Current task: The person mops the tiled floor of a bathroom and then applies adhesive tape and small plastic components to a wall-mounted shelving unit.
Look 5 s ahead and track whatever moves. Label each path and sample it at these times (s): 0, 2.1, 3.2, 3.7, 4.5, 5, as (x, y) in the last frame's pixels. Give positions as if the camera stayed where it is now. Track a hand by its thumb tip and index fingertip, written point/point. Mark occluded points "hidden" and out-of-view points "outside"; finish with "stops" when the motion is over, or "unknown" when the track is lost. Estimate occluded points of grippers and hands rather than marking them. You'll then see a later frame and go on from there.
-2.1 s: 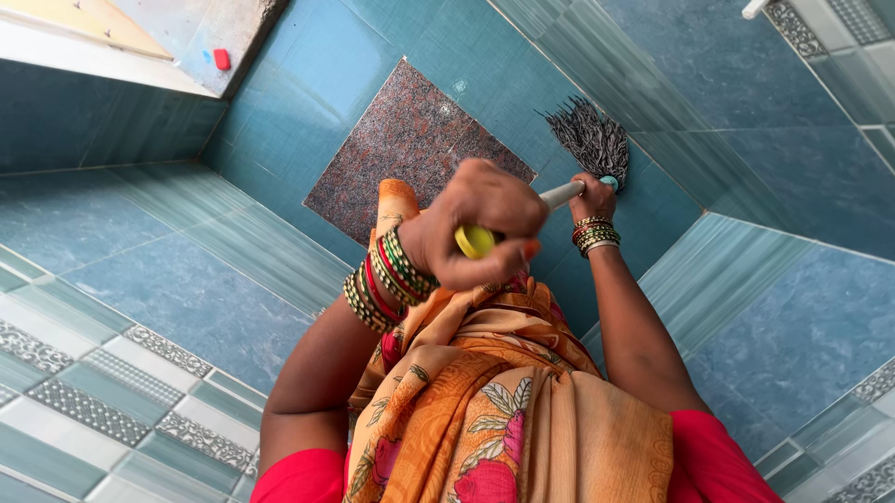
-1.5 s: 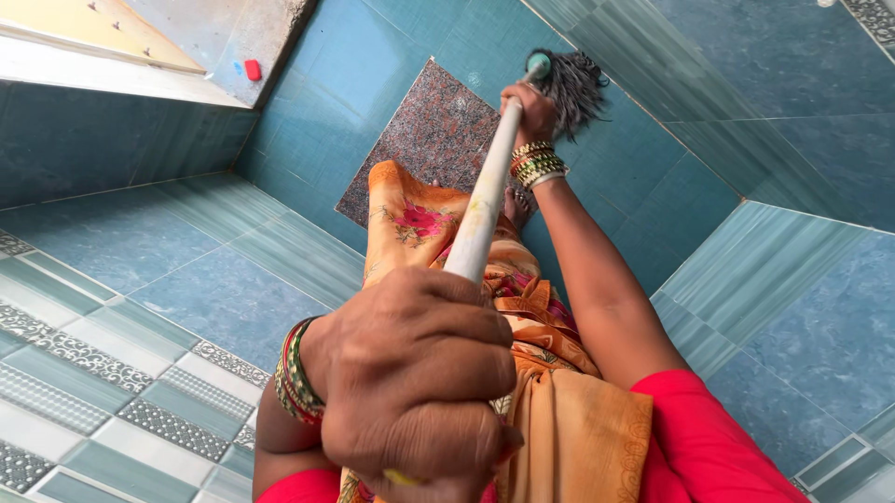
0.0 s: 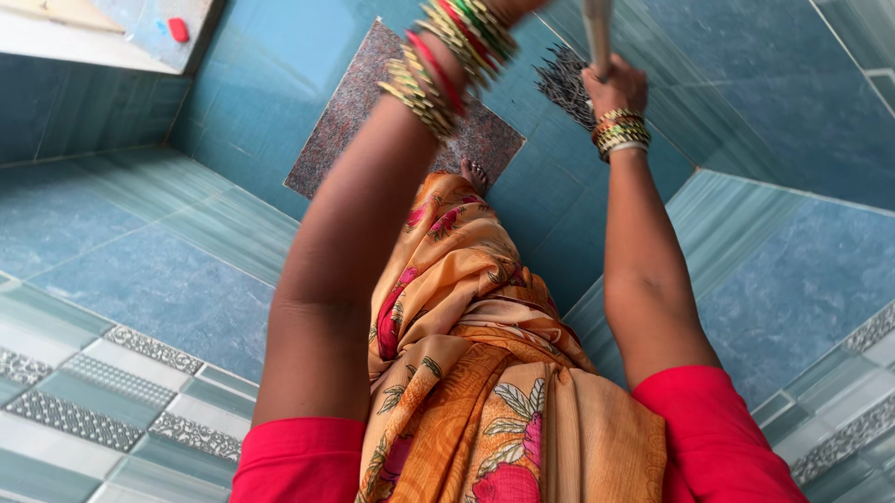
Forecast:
string mop with yellow-capped handle: (601, 63) (505, 64) (540, 154) (485, 96) (403, 10) outside
left hand: outside/(637, 2) outside (663, 164)/(691, 125) unknown
right hand: (589, 67)/(600, 68) (505, 80)/(519, 78) (543, 78)/(558, 73) outside (431, 33)/(439, 25) outside/(404, 5)

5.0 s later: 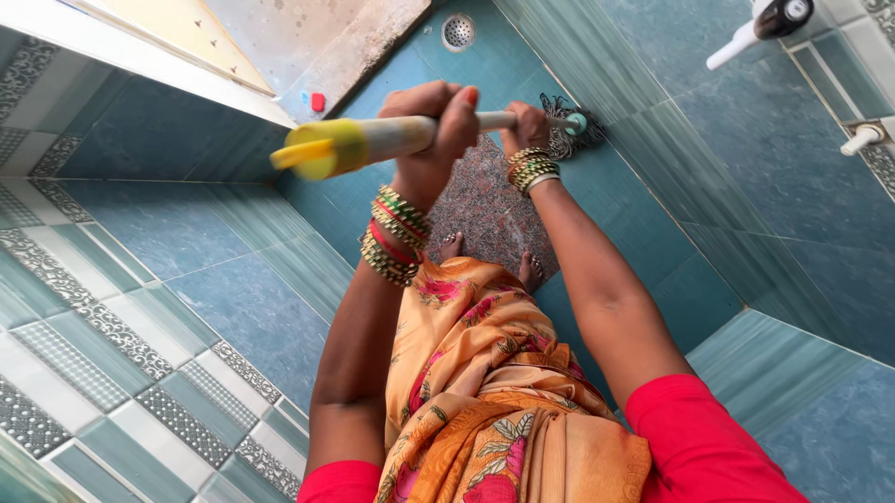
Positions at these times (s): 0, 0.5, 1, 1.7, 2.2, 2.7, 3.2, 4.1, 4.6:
string mop with yellow-capped handle: (496, 120) (388, 95) (438, 134) (589, 200) (430, 99) (377, 101) (461, 98) (528, 112) (441, 115)
left hand: (473, 95)/(470, 124) (339, 53)/(333, 99) (337, 70)/(329, 100) (594, 173)/(574, 191) (415, 110)/(387, 137) (327, 73)/(317, 108) (446, 36)/(422, 74) (569, 72)/(534, 93) (474, 66)/(435, 95)
right hand: (502, 112)/(504, 118) (393, 99)/(394, 95) (462, 147)/(467, 148) (588, 194)/(589, 210) (423, 93)/(436, 96) (390, 110)/(393, 101) (460, 113)/(469, 105) (496, 109)/(508, 104) (419, 98)/(429, 93)

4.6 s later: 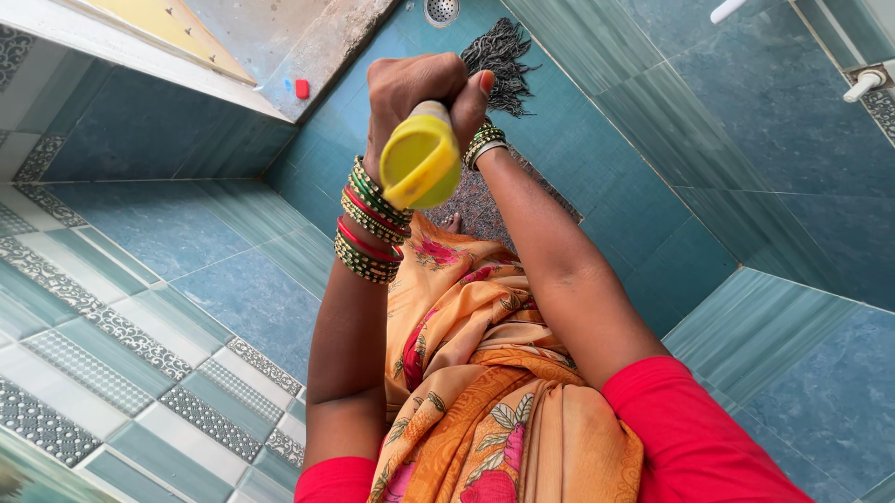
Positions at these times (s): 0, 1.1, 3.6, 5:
string mop with yellow-capped handle: (445, 112) (543, 114) (546, 74) (589, 114)
left hand: (488, 73)/(446, 105) (599, 119)/(555, 112) outside (633, 15)/(637, 13)
right hand: (416, 90)/(427, 83) (513, 95)/(513, 99) (502, 74)/(515, 57) (566, 134)/(578, 134)

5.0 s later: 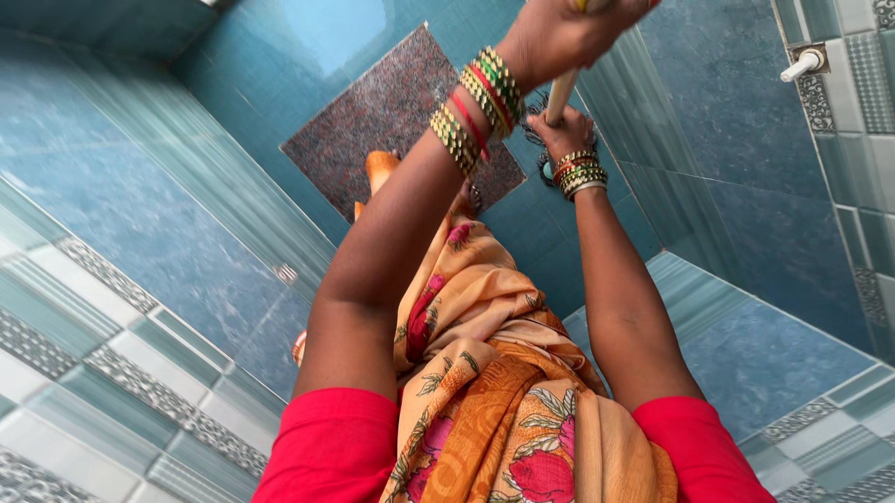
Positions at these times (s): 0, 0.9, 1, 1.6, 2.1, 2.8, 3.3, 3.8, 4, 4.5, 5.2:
string mop with yellow-capped handle: (558, 103) (435, 45) (405, 18) outside (464, 67) (629, 181) (675, 290) (679, 264) (673, 251) (707, 182) outside
left hand: (632, 6)/(636, 6) (454, 3)/(410, 33) outside/(361, 23) outside outside (758, 123)/(700, 130) (766, 287)/(737, 295) (796, 256)/(764, 262) (792, 245)/(765, 251) (887, 191)/(845, 193) outside
right hand: (527, 120)/(539, 123) (437, 34)/(445, 46) (398, 18)/(411, 29) (363, 33)/(372, 33) (461, 88)/(471, 94) (581, 177)/(585, 192) (634, 277)/(630, 285) (622, 255)/(631, 256) (623, 241)/(628, 241) (637, 166)/(633, 177) outside/(495, 6)

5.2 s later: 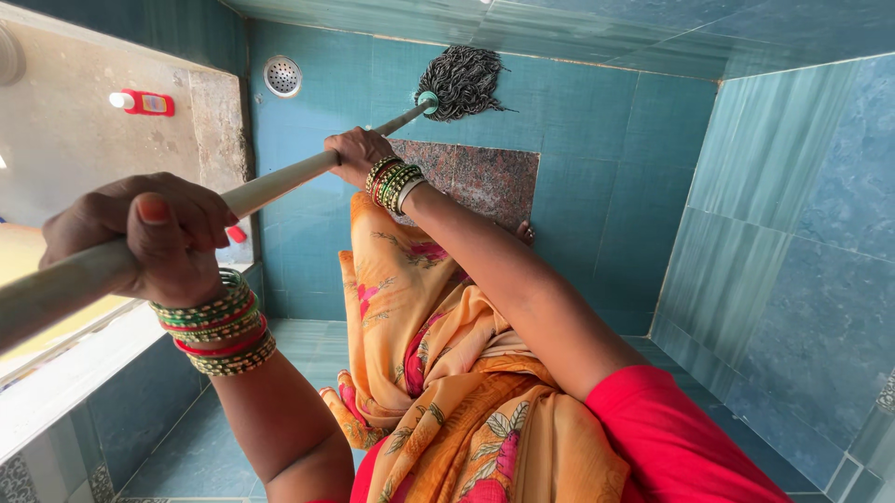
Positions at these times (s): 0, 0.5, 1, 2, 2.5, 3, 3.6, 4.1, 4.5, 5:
string mop with yellow-capped handle: (310, 168) (386, 141) (603, 156) (753, 213) (761, 237) (760, 192) (675, 89) (699, 195) (700, 219) (694, 93)
left hand: (142, 195)/(164, 217) (227, 87)/(230, 117) (613, 147)/(590, 167) outside/(863, 203) outside/(885, 244) outside (873, 68)/(812, 73) (860, 188)/(833, 191) (874, 229)/(826, 223) outside/(870, 129)
right hand: (328, 159)/(337, 162) (398, 140)/(417, 151) (584, 154)/(591, 151) (691, 205)/(698, 205) (687, 227)/(703, 226) (686, 165)/(679, 174) (611, 83)/(611, 89) (638, 192)/(642, 191) (635, 205)/(641, 207) (617, 72)/(613, 77)

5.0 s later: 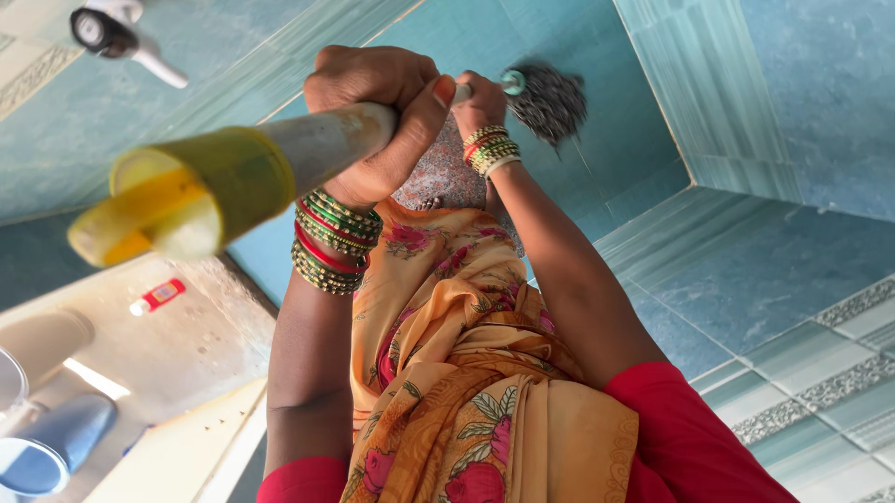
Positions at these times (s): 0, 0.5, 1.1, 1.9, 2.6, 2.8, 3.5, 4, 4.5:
string mop with yellow-capped handle: (459, 94) (405, 106) (621, 187) (519, 110) (612, 129) (636, 200) (621, 284) (698, 280) (712, 185)
left hand: (440, 84)/(424, 112) (356, 21)/(348, 57) (751, 163)/(742, 138) (774, 106)/(790, 67) (755, 108)/(760, 79) (822, 205)/(824, 174) (775, 337)/(776, 287) (872, 358)/(893, 315) outside/(879, 292)
right hand: (458, 88)/(456, 94) (420, 117)/(426, 117) (585, 193)/(596, 188) (511, 128)/(514, 118) (545, 154)/(551, 149) (578, 206)/(585, 208) (566, 278)/(589, 268) (607, 248)/(621, 245) (649, 146)/(647, 149)

